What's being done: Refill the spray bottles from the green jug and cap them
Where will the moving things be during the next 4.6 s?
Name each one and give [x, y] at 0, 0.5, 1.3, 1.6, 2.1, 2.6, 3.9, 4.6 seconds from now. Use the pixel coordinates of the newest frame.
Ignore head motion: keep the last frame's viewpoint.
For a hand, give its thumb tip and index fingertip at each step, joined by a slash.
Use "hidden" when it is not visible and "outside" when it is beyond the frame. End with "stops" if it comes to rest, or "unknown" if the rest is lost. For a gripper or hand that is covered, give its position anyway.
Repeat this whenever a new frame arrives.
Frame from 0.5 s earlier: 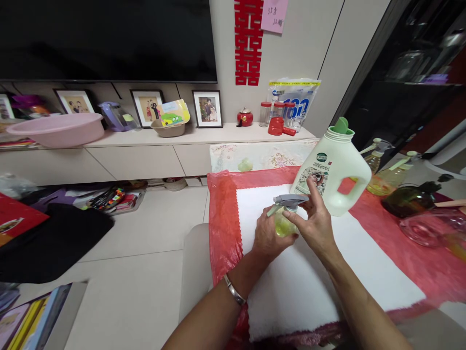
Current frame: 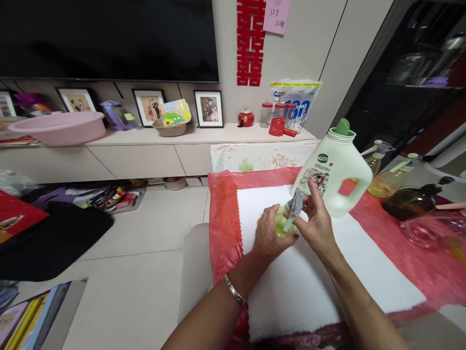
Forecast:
grey and pale green trigger spray head: [295, 205] [298, 204] [301, 202] [300, 202] [305, 200] [326, 172] [250, 191] [250, 191]
left hand: [295, 234]/[282, 207] [295, 234]/[281, 207] [295, 236]/[281, 205] [294, 236]/[280, 205] [295, 239]/[282, 207] [294, 241]/[283, 207] [292, 245]/[285, 212] [291, 241]/[281, 209]
right hand: [289, 211]/[309, 179] [289, 212]/[309, 179] [289, 215]/[303, 182] [292, 213]/[301, 182] [292, 212]/[302, 179] [307, 183]/[310, 157] [268, 189]/[266, 180] [354, 193]/[356, 180]

